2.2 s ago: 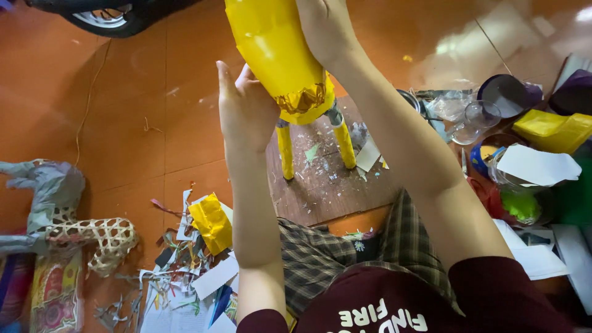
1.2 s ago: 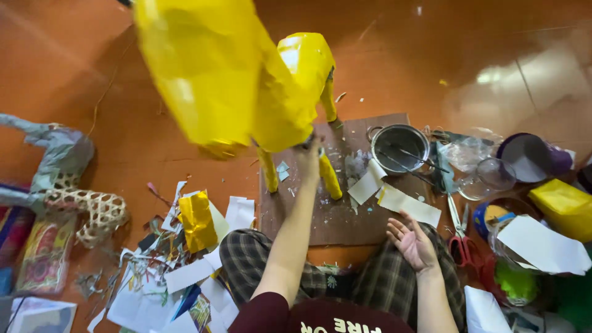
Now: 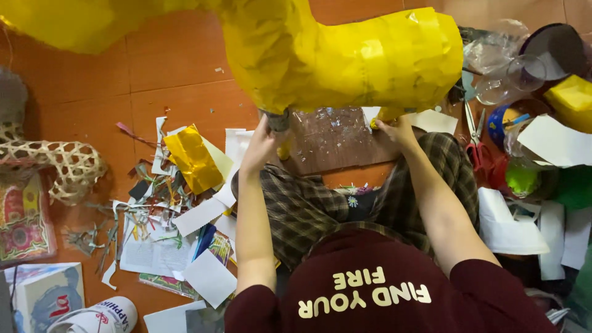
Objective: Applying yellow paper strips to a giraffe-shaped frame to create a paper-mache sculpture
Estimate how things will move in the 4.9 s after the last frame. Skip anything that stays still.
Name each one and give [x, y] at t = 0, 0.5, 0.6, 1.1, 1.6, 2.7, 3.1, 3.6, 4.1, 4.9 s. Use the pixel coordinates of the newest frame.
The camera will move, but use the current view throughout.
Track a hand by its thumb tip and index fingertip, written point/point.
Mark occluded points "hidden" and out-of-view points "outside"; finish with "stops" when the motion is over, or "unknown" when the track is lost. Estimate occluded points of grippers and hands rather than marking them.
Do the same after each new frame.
yellow paper-mache giraffe: [338, 65] [339, 59] [341, 58] [332, 64] [314, 66] [323, 70] [321, 70] [322, 71] [307, 85] [301, 84]
yellow paper strip with white backing: [431, 121] [431, 121] [431, 121] [431, 121] [431, 121] [431, 121] [431, 121] [431, 121] [409, 129] [350, 185]
left hand: [289, 140]/[286, 111] [300, 137]/[290, 124] [302, 137]/[290, 123] [292, 137]/[280, 124] [285, 140]/[254, 119] [283, 139]/[254, 118] [279, 138]/[261, 127] [277, 139]/[258, 128] [258, 161]/[232, 148] [342, 172]/[334, 162]
right hand: [375, 121]/[383, 109] [371, 116]/[377, 112] [370, 116]/[373, 112] [371, 119]/[375, 113] [384, 87]/[388, 74] [383, 120]/[390, 106] [363, 115]/[374, 103] [365, 128]/[377, 113] [396, 128]/[404, 109] [364, 166]/[360, 162]

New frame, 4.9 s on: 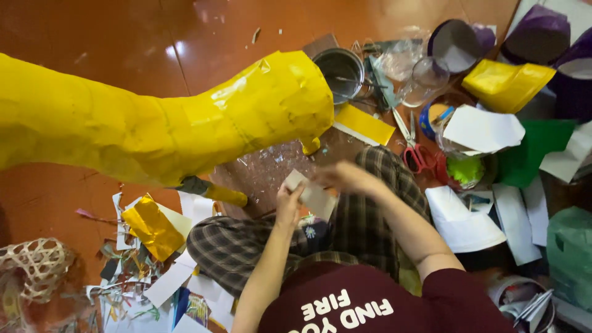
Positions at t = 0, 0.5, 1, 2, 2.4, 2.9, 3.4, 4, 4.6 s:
yellow paper strip with white backing: [311, 194] [286, 204] [273, 178] [280, 196] [259, 173] [255, 179] [266, 192] [275, 190] [271, 205]
thin dark glue brush: [356, 83] [347, 82] [359, 131] [273, 165] [294, 172] [303, 173] [267, 160] [384, 154] hidden
left hand: [307, 183]/[299, 175] [286, 195]/[274, 184] [272, 173]/[273, 166] [289, 190]/[285, 177] [266, 166]/[271, 166] [264, 162]/[265, 172] [268, 179]/[268, 178] [281, 185]/[279, 176] [269, 190]/[278, 193]
right hand: [321, 174]/[318, 170] [347, 90]/[337, 86] [376, 140]/[372, 134] [295, 182]/[301, 186] [327, 181]/[324, 175] [338, 181]/[332, 175] [308, 166]/[302, 159] [391, 157]/[384, 142] [323, 174]/[324, 172]

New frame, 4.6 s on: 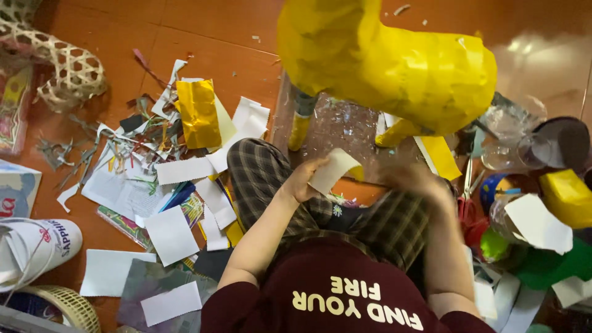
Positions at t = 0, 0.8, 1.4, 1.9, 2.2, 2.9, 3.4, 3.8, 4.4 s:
yellow paper-mache giraffe: [388, 69] [388, 69] [388, 69] [400, 60] [399, 60] [402, 57] [401, 53] stops
yellow paper strip with white backing: [335, 170] [327, 151] [313, 107] [311, 105] [312, 103] [297, 88] [302, 103] [310, 95] [310, 92]
left hand: [330, 155]/[332, 163] [315, 139]/[318, 146] [318, 117]/[295, 89] [328, 108]/[304, 87] [321, 112]/[311, 91] [302, 97]/[301, 74] [309, 103]/[305, 104] [314, 100]/[315, 102] [302, 109]/[308, 98]
right hand: [392, 173]/[388, 171] [340, 163]/[351, 127] [323, 103]/[328, 100] [325, 141]/[323, 130] [307, 112]/[327, 86] [303, 93]/[317, 100] [302, 89]/[322, 73] [317, 99]/[320, 93] [312, 100]/[325, 89]

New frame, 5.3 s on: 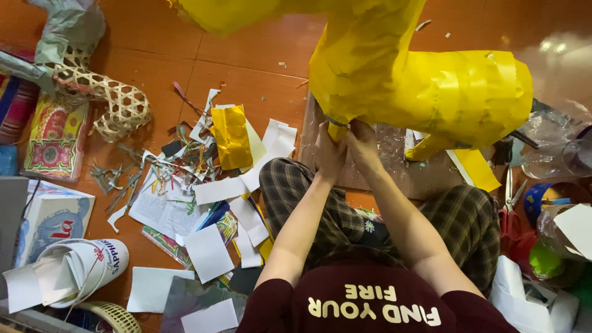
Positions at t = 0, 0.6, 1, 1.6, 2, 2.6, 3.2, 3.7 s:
yellow paper-mache giraffe: [416, 89] [416, 84] [414, 90] [393, 101] [384, 100] [387, 97] [425, 44] [350, 30]
yellow paper strip with white backing: [337, 130] [333, 128] [331, 131] [316, 143] [317, 147] [318, 149] [325, 61] [290, 38]
left hand: [349, 133]/[332, 121] [352, 141]/[322, 111] [338, 136]/[324, 108] [338, 172]/[319, 145] [340, 163]/[322, 153] [339, 164]/[324, 155] [326, 148]/[316, 132] [286, 81]/[272, 75]
right hand: [338, 127]/[342, 116] [351, 123]/[346, 115] [341, 127]/[339, 112] [410, 173]/[425, 163] [404, 156]/[426, 148] [407, 152]/[431, 141] [399, 155]/[417, 142] [370, 127]/[379, 121]

